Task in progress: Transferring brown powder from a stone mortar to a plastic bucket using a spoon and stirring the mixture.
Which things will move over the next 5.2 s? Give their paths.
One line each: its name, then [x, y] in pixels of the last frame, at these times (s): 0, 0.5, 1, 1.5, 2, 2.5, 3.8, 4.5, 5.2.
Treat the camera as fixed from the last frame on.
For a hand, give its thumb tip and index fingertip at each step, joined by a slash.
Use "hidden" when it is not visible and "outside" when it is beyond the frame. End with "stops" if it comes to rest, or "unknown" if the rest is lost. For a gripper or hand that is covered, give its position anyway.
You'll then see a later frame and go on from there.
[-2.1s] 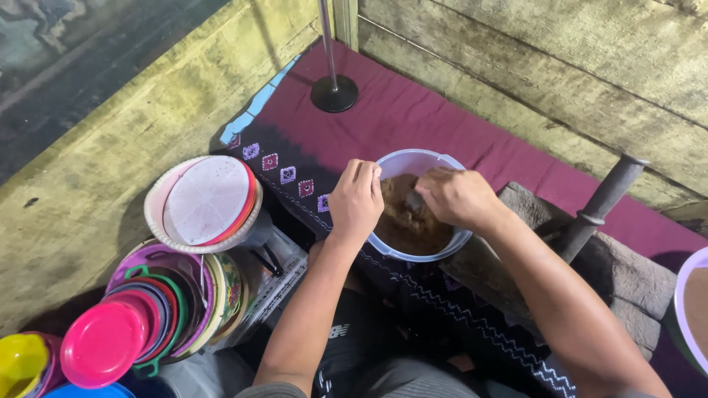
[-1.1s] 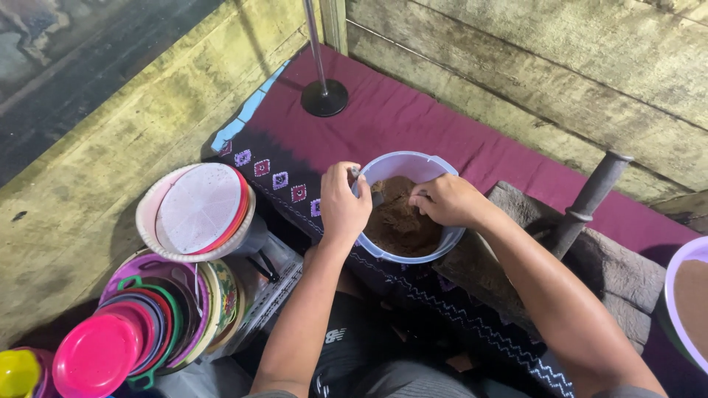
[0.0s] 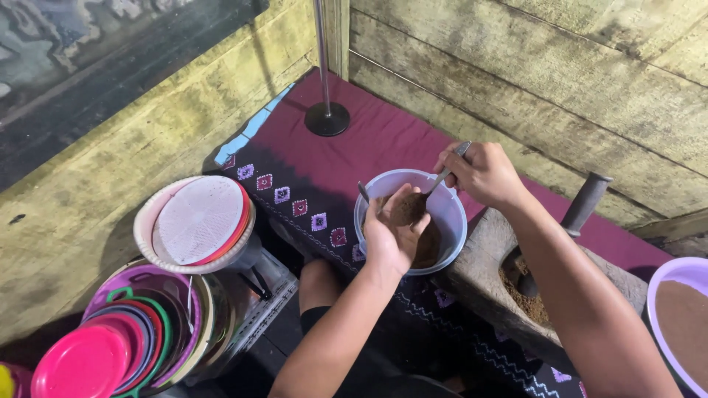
long metal spoon: [436, 184] [443, 185] [463, 188] [591, 235] [600, 279] [590, 285] [582, 297] [590, 293] [600, 290]
left hand: [371, 198]/[407, 183] [371, 196]/[395, 181] [392, 197]/[429, 183] [480, 212]/[521, 209] [535, 238]/[549, 227] [535, 245]/[549, 229] [545, 254]/[557, 261] [536, 242]/[550, 249] [536, 245]/[552, 253]
right hand: [443, 157]/[437, 174] [452, 157]/[446, 172] [475, 158]/[468, 174] [610, 212]/[596, 230] [613, 263]/[599, 278] [623, 265]/[610, 283] [593, 308]/[590, 305] [543, 299]/[540, 300] [602, 307]/[601, 299]

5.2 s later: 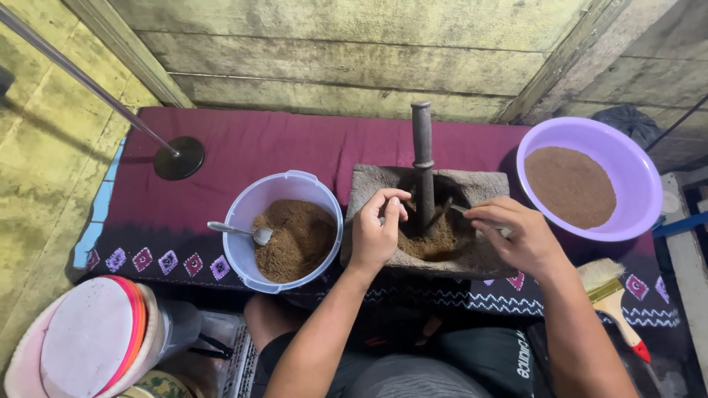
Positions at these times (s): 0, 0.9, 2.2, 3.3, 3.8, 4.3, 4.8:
long metal spoon: [462, 210] [309, 202] [296, 215] hidden hidden [298, 217] [297, 221]
left hand: [393, 200]/[410, 200] [206, 234]/[191, 226] [269, 211]/[271, 213] [252, 238]/[251, 250] [239, 225]/[241, 235] stops
right hand: [471, 224]/[466, 218] [326, 183]/[318, 189] [301, 213]/[301, 210] [302, 228]/[311, 225] [301, 217]/[314, 217] [300, 214]/[303, 211] [300, 212]/[305, 207]

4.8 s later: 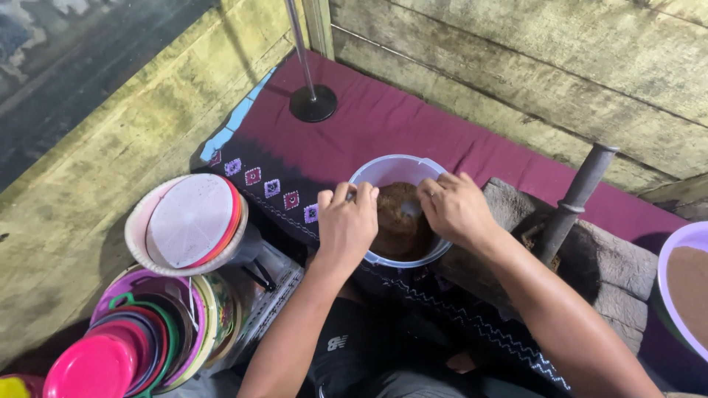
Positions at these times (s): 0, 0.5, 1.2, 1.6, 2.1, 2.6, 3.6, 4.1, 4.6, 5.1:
long metal spoon: [414, 205] [412, 187] [407, 200] [404, 209] [416, 206] hidden hidden hidden hidden hidden
small metal spoon: hidden hidden hidden hidden hidden hidden hidden hidden [409, 237] [379, 188]
left hand: [376, 191]/[368, 193] [362, 179]/[352, 187] [377, 195]/[368, 198] [370, 198]/[362, 204] [366, 199]/[364, 203] [398, 190]/[402, 184] [371, 201]/[363, 203] [389, 205]/[379, 213] [412, 219]/[409, 230] [386, 175]/[381, 175]
right hand: [421, 198]/[426, 195] [425, 196]/[426, 193] [415, 217]/[415, 217] [402, 213]/[402, 211] [421, 196]/[425, 197] [429, 205]/[432, 200] stops

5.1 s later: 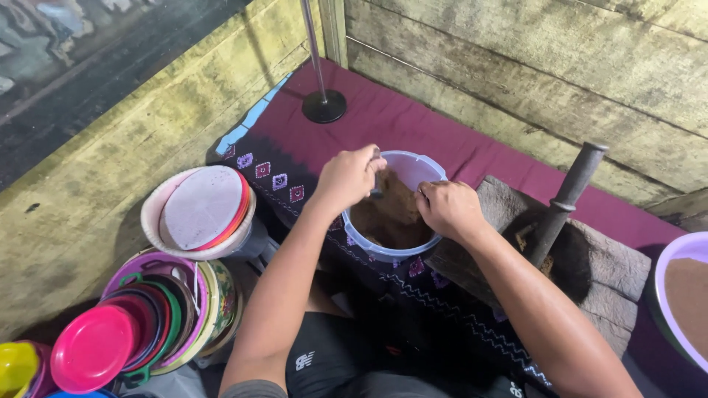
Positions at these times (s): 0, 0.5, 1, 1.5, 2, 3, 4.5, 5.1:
long metal spoon: hidden hidden hidden hidden [415, 187] [411, 194] [416, 206] [406, 203]
small metal spoon: [376, 177] [389, 196] [404, 218] hidden hidden hidden hidden hidden
left hand: [383, 164]/[380, 165] [369, 191]/[363, 191] [418, 203]/[411, 215] [390, 157]/[386, 168] [380, 173]/[378, 176] [379, 192]/[369, 198] [383, 191]/[376, 198] [374, 186]/[365, 192]
right hand: [421, 196]/[425, 195] [420, 198]/[424, 196] [421, 199]/[427, 200] [421, 197]/[424, 195] [422, 183]/[419, 180] [415, 189]/[420, 196] [421, 191]/[420, 189] [410, 203]/[415, 203]

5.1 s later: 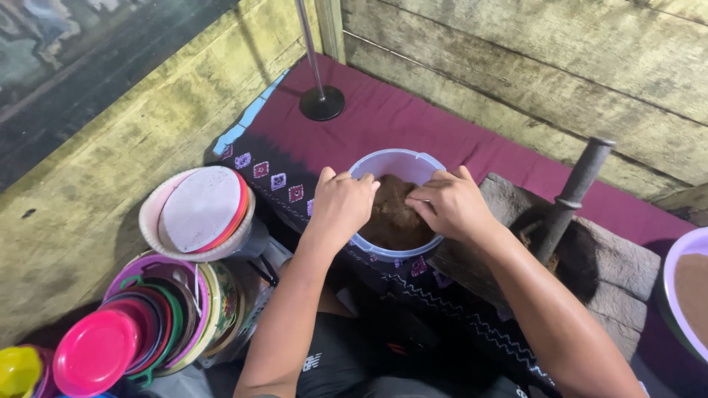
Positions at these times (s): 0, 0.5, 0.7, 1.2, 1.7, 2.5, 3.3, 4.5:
long metal spoon: [407, 204] [397, 201] [410, 202] [422, 187] [418, 201] [412, 211] [413, 225] [414, 198]
left hand: [374, 186]/[365, 192] [378, 190]/[371, 193] [380, 188]/[371, 189] [370, 185]/[362, 184] [377, 187]/[370, 191] [381, 180]/[381, 180] stops
right hand: [412, 203]/[416, 204] [410, 199]/[408, 194] [419, 195]/[419, 191] [430, 186]/[433, 185] [422, 194]/[425, 195] [413, 210]/[405, 213] [415, 228]/[405, 233] [422, 188]/[424, 188]

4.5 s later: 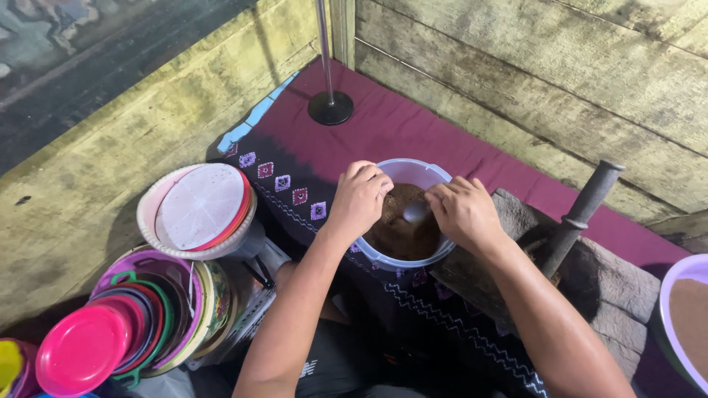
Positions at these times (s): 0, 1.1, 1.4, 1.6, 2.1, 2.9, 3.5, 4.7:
long metal spoon: [421, 208] [423, 221] [417, 210] [413, 203] [424, 197] [425, 215] [431, 215] [449, 183]
left hand: [391, 187]/[387, 189] [393, 189]/[390, 188] [390, 193]/[388, 192] [382, 194]/[381, 192] [375, 188]/[369, 188] [369, 184]/[368, 175] [368, 187]/[373, 183] [377, 184]/[387, 169]
right hand: [430, 199]/[431, 198] [422, 210]/[430, 214] [431, 206]/[434, 208] [426, 205]/[423, 203] [432, 197]/[434, 198] [421, 216]/[426, 224] [432, 204]/[432, 212] [463, 165]/[451, 173]

